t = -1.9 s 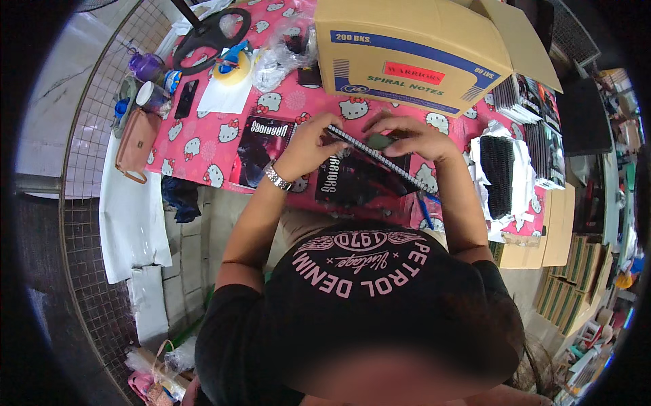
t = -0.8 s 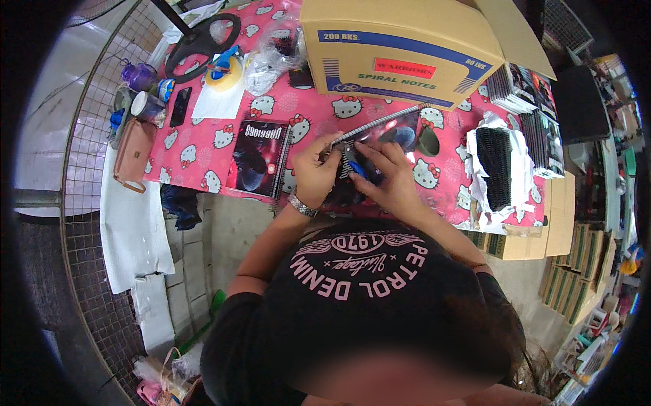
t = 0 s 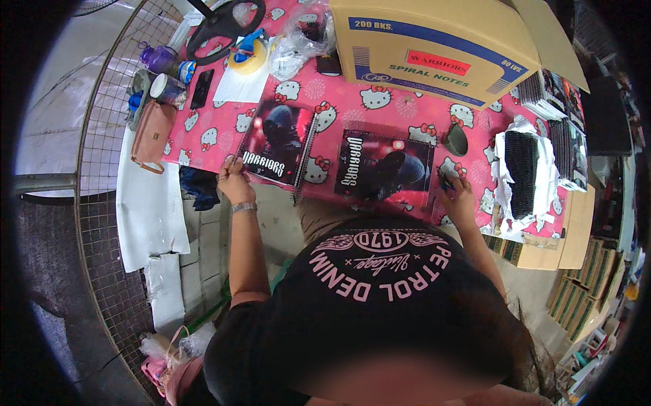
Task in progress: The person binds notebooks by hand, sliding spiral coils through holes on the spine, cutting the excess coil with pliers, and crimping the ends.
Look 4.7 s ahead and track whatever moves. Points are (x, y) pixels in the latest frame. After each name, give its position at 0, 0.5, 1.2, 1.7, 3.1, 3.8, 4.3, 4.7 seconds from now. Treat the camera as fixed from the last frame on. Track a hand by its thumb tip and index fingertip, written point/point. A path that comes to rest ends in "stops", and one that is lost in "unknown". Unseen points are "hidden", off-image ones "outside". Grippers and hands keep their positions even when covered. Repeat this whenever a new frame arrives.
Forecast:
blue-handled pliers: (447, 184) (455, 195) stops
dark green rubber pad: (456, 140) (456, 140) (456, 140) (456, 140) (456, 140) (451, 171) (425, 167) (421, 162)
Warriors notebook: (384, 170) (384, 170) (390, 169) (379, 161) (364, 153) (372, 159) (374, 156) (378, 156)
black spiral coil: hidden hidden (544, 141) (438, 155) (439, 184) (439, 197) (414, 173) (407, 168)
left hand: (239, 158)/(233, 155) (246, 166)/(241, 163) (400, 143)/(403, 134) (387, 153)/(395, 145) (395, 167)/(407, 157) (401, 177)/(395, 156) (402, 177)/(394, 152) (395, 174)/(389, 147)
right hand: (438, 191)/(449, 173) (520, 159)/(528, 157) (547, 144)/(549, 131) (442, 169)/(439, 155) (432, 178)/(429, 157) (468, 194)/(435, 169) (438, 185)/(416, 157) (435, 182)/(413, 152)

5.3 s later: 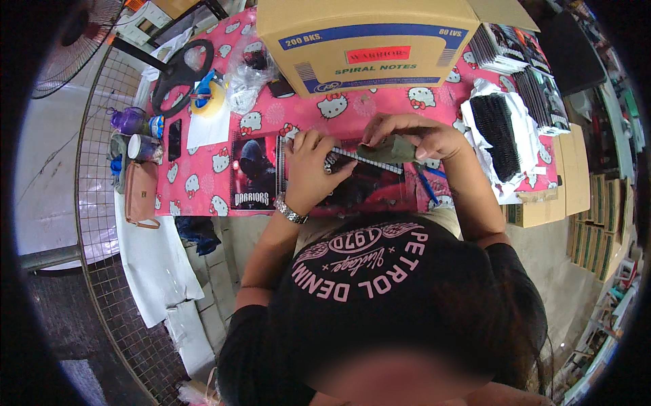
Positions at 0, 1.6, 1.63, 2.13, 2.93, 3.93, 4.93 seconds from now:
blue-handled pliers: (426, 177) (418, 176) (409, 174) (343, 176) (445, 178) stops
dark green rubber pad: (390, 150) (418, 119) stops
Warriors notebook: (351, 164) (353, 142) (353, 142) (358, 139) (255, 174) (252, 176) (264, 172)
Warriors notebook: (371, 191) (371, 191) (371, 191) (371, 191) (371, 191) (371, 191) (378, 154)
black spiral coil: (364, 159) (343, 126) (344, 126) (346, 126) (279, 174) (276, 178) hidden
left hand: (351, 166)/(337, 147) (313, 159)/(308, 153) (314, 159)/(309, 152) (314, 165)/(312, 154) (267, 143)/(264, 131) (253, 180)/(238, 159) (346, 143)/(351, 135)
right hand: (418, 160)/(378, 142) (412, 184)/(418, 161) (405, 184)/(409, 160) (344, 187)/(335, 165) (447, 158)/(448, 142) (525, 109)/(525, 101) (413, 148)/(407, 136)

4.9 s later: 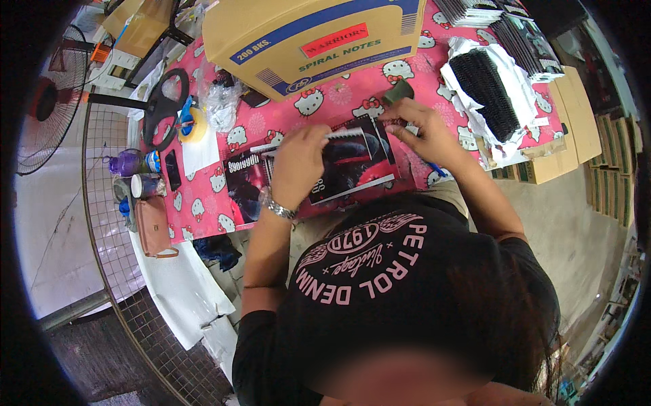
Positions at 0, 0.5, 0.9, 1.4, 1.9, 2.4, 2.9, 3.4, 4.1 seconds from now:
dark green rubber pad: (398, 93) (398, 93) (398, 93) (395, 99) (370, 143) (361, 141) (370, 138) (337, 140) (342, 136)
Warriors notebook: (328, 154) (310, 158) (308, 159) (314, 158) (314, 162) (310, 162) (310, 163) (313, 161) (334, 162)
black spiral coil: (387, 123) (376, 134) (387, 148) (395, 160) (374, 160) (363, 158) (350, 159) (332, 151) (343, 150)
left hand: (322, 140)/(325, 131) (347, 150)/(343, 136) (355, 153)/(359, 137) (342, 160)/(350, 145) (349, 165)/(334, 151) (349, 165)/(329, 145) (346, 165)/(329, 146) (315, 158)/(302, 143) (316, 155)/(308, 142)
right hand: (391, 128)/(382, 117) (383, 141)/(368, 132) (383, 149)/(375, 131) (389, 105)/(387, 87) (384, 155)/(355, 143) (377, 156)/(352, 139) (382, 157)/(347, 148) (354, 148)/(328, 138) (360, 145)/(336, 137)

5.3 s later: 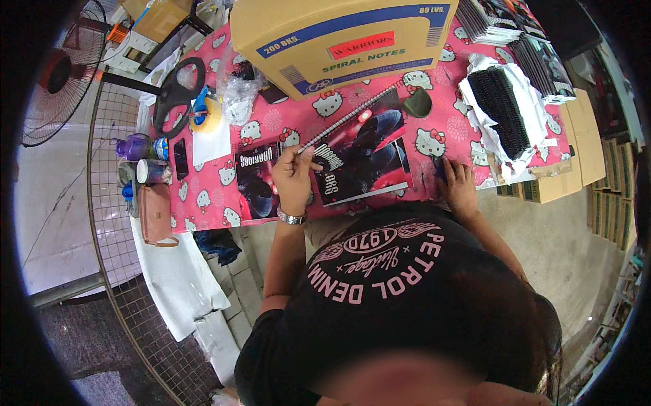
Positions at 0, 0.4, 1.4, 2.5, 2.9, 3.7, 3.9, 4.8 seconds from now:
blue-handled pliers: (440, 168) (342, 172) (432, 153) (437, 164) stops
Warriors notebook: (356, 134) (358, 129) (260, 180) stops
Warriors notebook: (368, 171) (368, 171) (368, 171) (368, 171) (373, 161) (370, 158) (377, 153) (366, 153)
black spiral coil: (348, 118) (349, 120) (288, 180) hidden hidden hidden hidden hidden
black spiral coil: hidden hidden hidden (510, 74) (444, 101) (402, 135) (402, 135) (408, 141)
left hand: (311, 150)/(307, 143) (313, 152)/(308, 141) (234, 208)/(231, 206) (347, 133)/(346, 124) (359, 135)/(355, 125) (367, 152)/(376, 138) (373, 152)/(378, 140) (378, 147)/(386, 132)
right hand: (440, 181)/(446, 156) (358, 185)/(349, 151) (435, 159)/(437, 140) (509, 70)/(512, 63) (456, 117)/(451, 106) (411, 153)/(400, 132) (410, 146)/(401, 135) (407, 147)/(400, 129)

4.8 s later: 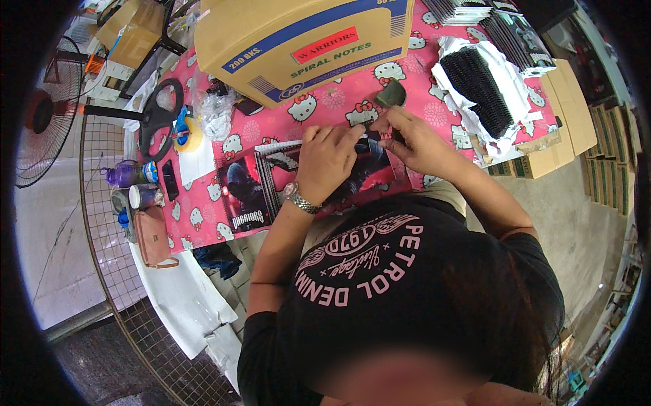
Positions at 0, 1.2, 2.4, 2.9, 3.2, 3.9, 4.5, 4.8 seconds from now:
blue-handled pliers: (414, 154) (414, 154) (414, 154) (414, 154) (414, 154) (414, 154) (393, 146) (304, 174)
dark green rubber pad: (391, 94) (366, 141) (342, 136) (345, 137) (341, 131) (371, 89) (389, 93) (389, 93)
Warriors notebook: (308, 160) (318, 161) (324, 159) (336, 163) (335, 163) (338, 151) (320, 131) (321, 125)
black spiral coil: (381, 135) (364, 160) (336, 148) (346, 151) (338, 150) (335, 135) (311, 117) (314, 117)
left hand: (353, 145)/(359, 129) (354, 165)/(337, 150) (324, 156)/(309, 140) (332, 157)/(315, 140) (311, 155)/(302, 141) (298, 148)/(292, 140) (292, 154)/(286, 147) (293, 158)/(289, 149)
right hand: (381, 141)/(371, 124) (387, 153)/(357, 136) (369, 139)/(338, 131) (366, 148)/(338, 133) (359, 145)/(324, 135) (370, 105)/(365, 88) (396, 161)/(395, 133) (328, 183)/(307, 152)

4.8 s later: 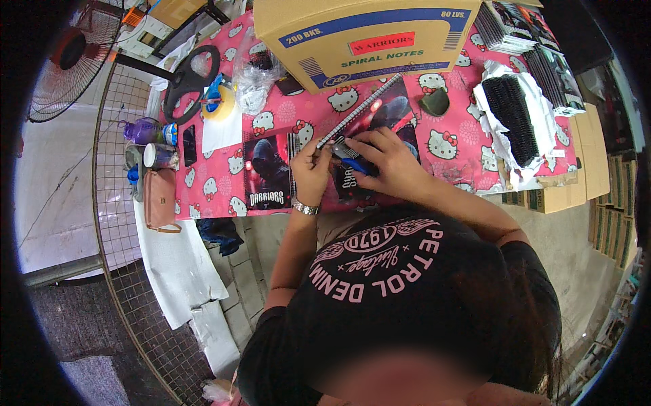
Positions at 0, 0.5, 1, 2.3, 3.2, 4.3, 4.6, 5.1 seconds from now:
blue-handled pliers: (351, 160) (367, 169) (454, 163) stops
dark green rubber pad: (434, 103) (434, 103) (434, 103) (434, 103) (434, 103) (434, 103) (430, 103) (420, 145)
Warriors notebook: (368, 118) (347, 115) (266, 178) (275, 171) stops
Warriors notebook: (376, 162) (376, 162) (376, 162) (376, 162) (354, 157) (348, 156) (347, 154) (351, 158)
black spiral coil: (359, 110) (345, 112) (287, 176) hidden hidden hidden hidden hidden
black spiral coil: hidden hidden hidden (473, 88) (448, 142) (419, 151) (419, 169) (403, 164)
left hand: (330, 145)/(328, 136) (309, 149)/(304, 139) (277, 140)/(277, 133) (357, 135)/(354, 123) (378, 154)/(381, 140) (397, 159)/(399, 147) (400, 165)/(395, 153) (387, 166)/(375, 152)
right hand: (362, 176)/(350, 141) (365, 175)/(354, 155) (466, 141)/(469, 123) (476, 92)/(472, 75) (429, 152)/(421, 140) (422, 161)/(414, 142) (426, 110)/(431, 93) (420, 162)/(395, 142)

